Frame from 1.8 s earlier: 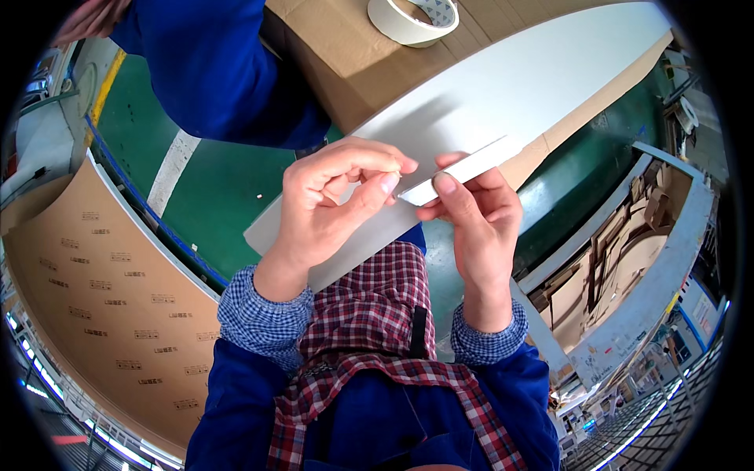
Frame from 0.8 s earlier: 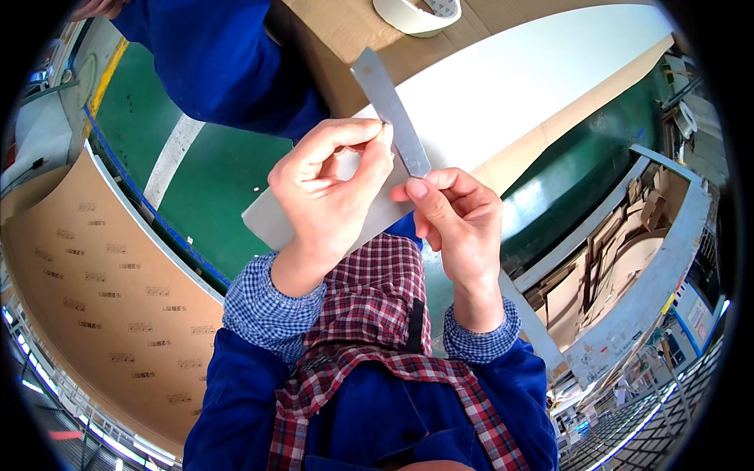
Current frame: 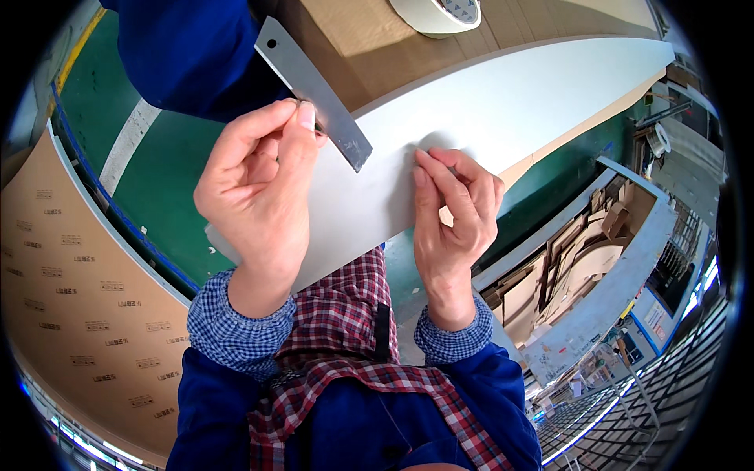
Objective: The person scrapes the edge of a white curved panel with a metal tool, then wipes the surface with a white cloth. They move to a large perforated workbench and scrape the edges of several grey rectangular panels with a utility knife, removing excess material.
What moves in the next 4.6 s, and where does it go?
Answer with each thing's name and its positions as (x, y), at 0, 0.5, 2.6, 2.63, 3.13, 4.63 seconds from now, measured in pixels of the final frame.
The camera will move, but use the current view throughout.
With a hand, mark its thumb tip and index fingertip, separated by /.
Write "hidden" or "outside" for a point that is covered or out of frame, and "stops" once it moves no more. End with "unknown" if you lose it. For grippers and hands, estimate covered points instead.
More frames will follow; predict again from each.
steel utility knife blade: (313, 94) (316, 94) (326, 95) (327, 94) (312, 91) (298, 92)
left hand: (311, 122)/(293, 102) (316, 124)/(294, 104) (318, 119)/(307, 98) (318, 119)/(307, 98) (303, 116)/(289, 96) (279, 114)/(266, 95)
right hand: (414, 174)/(422, 162) (421, 169)/(437, 177) (400, 191)/(401, 184) (394, 193)/(397, 192) (398, 181)/(406, 190) (400, 181)/(406, 189)

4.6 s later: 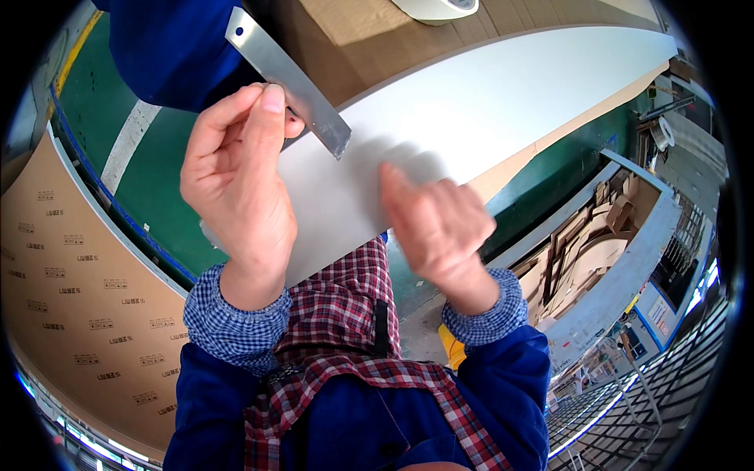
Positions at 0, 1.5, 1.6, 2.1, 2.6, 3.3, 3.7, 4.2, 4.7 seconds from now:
left hand: (270, 102)/(257, 84) (270, 105)/(259, 89) (273, 103)/(264, 87) (278, 103)/(277, 85) (277, 101)/(277, 83) (281, 103)/(268, 86) (282, 103)/(267, 86) (288, 105)/(273, 89) (291, 103)/(276, 86)
right hand: (400, 171)/(406, 179) (399, 179)/(435, 134) (365, 208)/(389, 157) (367, 210)/(382, 163) (348, 227)/(352, 180) (389, 197)/(406, 150) (424, 163)/(442, 167) (425, 157)/(441, 171) (409, 167)/(425, 179)

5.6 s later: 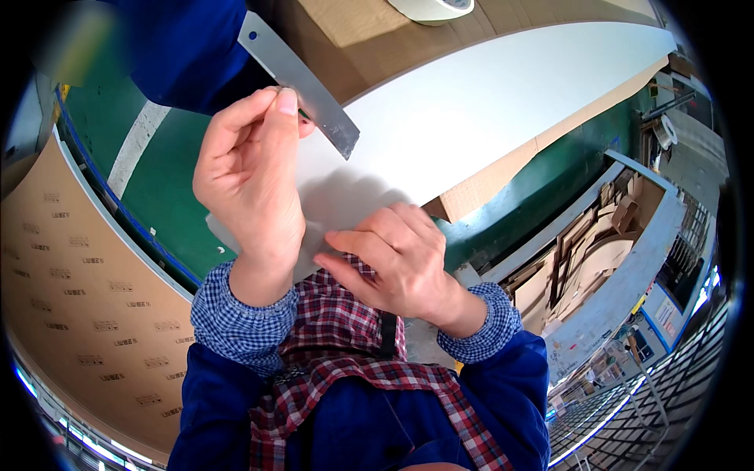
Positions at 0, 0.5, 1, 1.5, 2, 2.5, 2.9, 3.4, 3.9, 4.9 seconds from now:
steel utility knife blade: (299, 85) (279, 85) (282, 94) (315, 96) (350, 127) (544, 262) (565, 375) (563, 364) hidden hidden
white cloth: hidden hidden hidden hidden hidden hidden (539, 383) (539, 383) (576, 363) (633, 323)
left hand: (286, 104)/(272, 89) (265, 100)/(265, 88) (257, 107)/(258, 97) (299, 111)/(291, 95) (333, 150)/(331, 141) (311, 111)/(309, 105) (546, 191)/(546, 181) (612, 276)/(611, 275) (635, 255)/(635, 253) (618, 298)/(617, 292)
right hand: (335, 252)/(341, 238) (316, 329)/(297, 261) (559, 134)/(581, 116) (482, 223)/(473, 225) (386, 180)/(392, 155) (538, 303)/(538, 303) (566, 385)/(566, 384) (560, 378)/(559, 374) (611, 358)/(604, 356) (645, 309)/(642, 308)

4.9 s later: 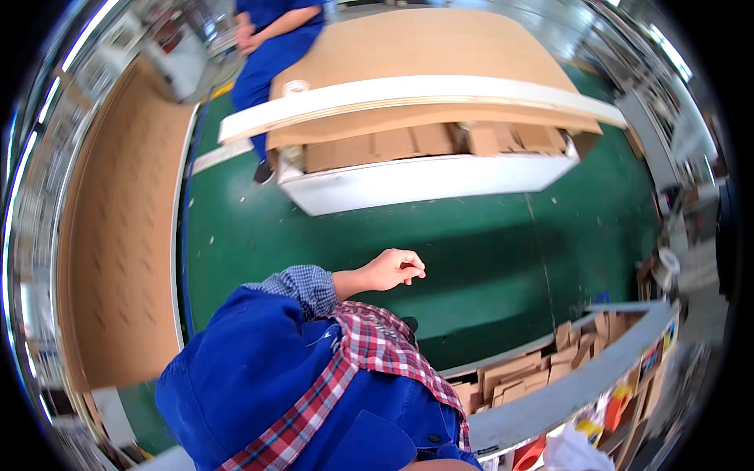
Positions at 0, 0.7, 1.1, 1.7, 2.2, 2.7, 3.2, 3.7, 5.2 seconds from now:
white cloth: (573, 451) (352, 224) (248, 172) (298, 109) (289, 134) (276, 143) (291, 131) stops
left hand: (415, 276)/(418, 276) (275, 209)/(287, 224) (241, 163)/(249, 164) (243, 121)/(239, 131) (270, 105)/(261, 113) (268, 108)/(259, 115) (267, 109)/(258, 117) (266, 108)/(258, 116) (259, 100)/(255, 111)
right hand: (601, 431)/(598, 432) (443, 222)/(447, 208) (237, 161)/(248, 144) (301, 95)/(304, 96) (266, 134)/(274, 116) (262, 134)/(265, 123) (277, 128)/(277, 117) (272, 130)/(275, 118) (280, 125)/(283, 119)

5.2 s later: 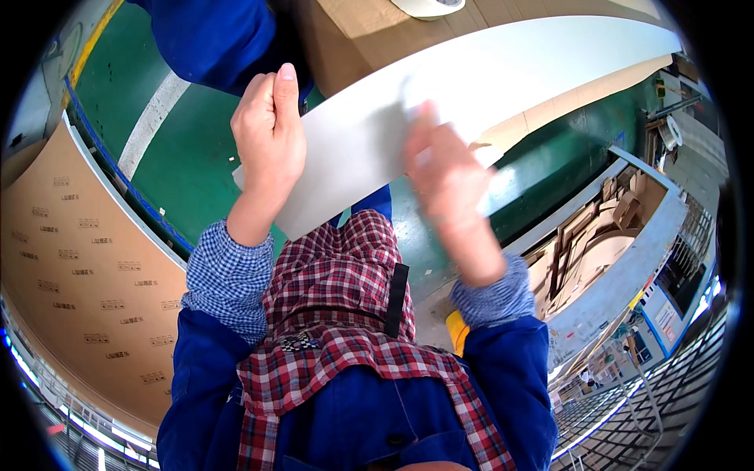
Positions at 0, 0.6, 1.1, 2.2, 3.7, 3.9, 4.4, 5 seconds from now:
white cloth: (448, 139) (413, 152) (469, 133) (379, 172) (410, 139) (392, 158) (451, 152) (432, 149)
left hand: (291, 68)/(284, 104) (287, 70)/(281, 106) (282, 70)/(277, 109) (245, 73)/(253, 117) (232, 77)/(244, 120) (232, 77)/(244, 121) (359, 107)/(296, 117) (365, 106)/(305, 117)
right hand: (423, 132)/(425, 112) (403, 156)/(397, 129) (463, 103)/(473, 74) (316, 179)/(327, 129) (407, 142)/(412, 107) (414, 144)/(414, 113) (461, 112)/(473, 106) (408, 127)/(422, 134)

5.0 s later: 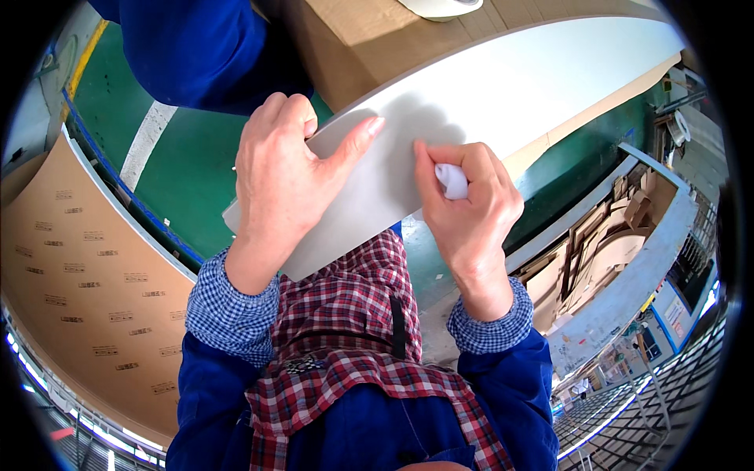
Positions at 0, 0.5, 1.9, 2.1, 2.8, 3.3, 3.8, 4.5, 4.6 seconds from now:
white cloth: (451, 180) (459, 181) (470, 219) (486, 142) (301, 320) (369, 338) (314, 301) (348, 334) (342, 330)
left hand: (372, 128)/(302, 145) (366, 122)/(302, 144) (287, 92)/(274, 144) (268, 90)/(268, 143) (340, 346)/(329, 292) (361, 319)/(340, 314) (335, 343)/(310, 303) (365, 378)/(365, 356) (364, 377)/(362, 356)
right hand: (423, 153)/(440, 162) (429, 153)/(445, 161) (553, 173)/(567, 144) (537, 85)/(571, 60) (364, 340)/(329, 323) (383, 349)/(364, 324) (414, 97)/(504, 10) (389, 64)/outside (328, 133)/(395, 0)

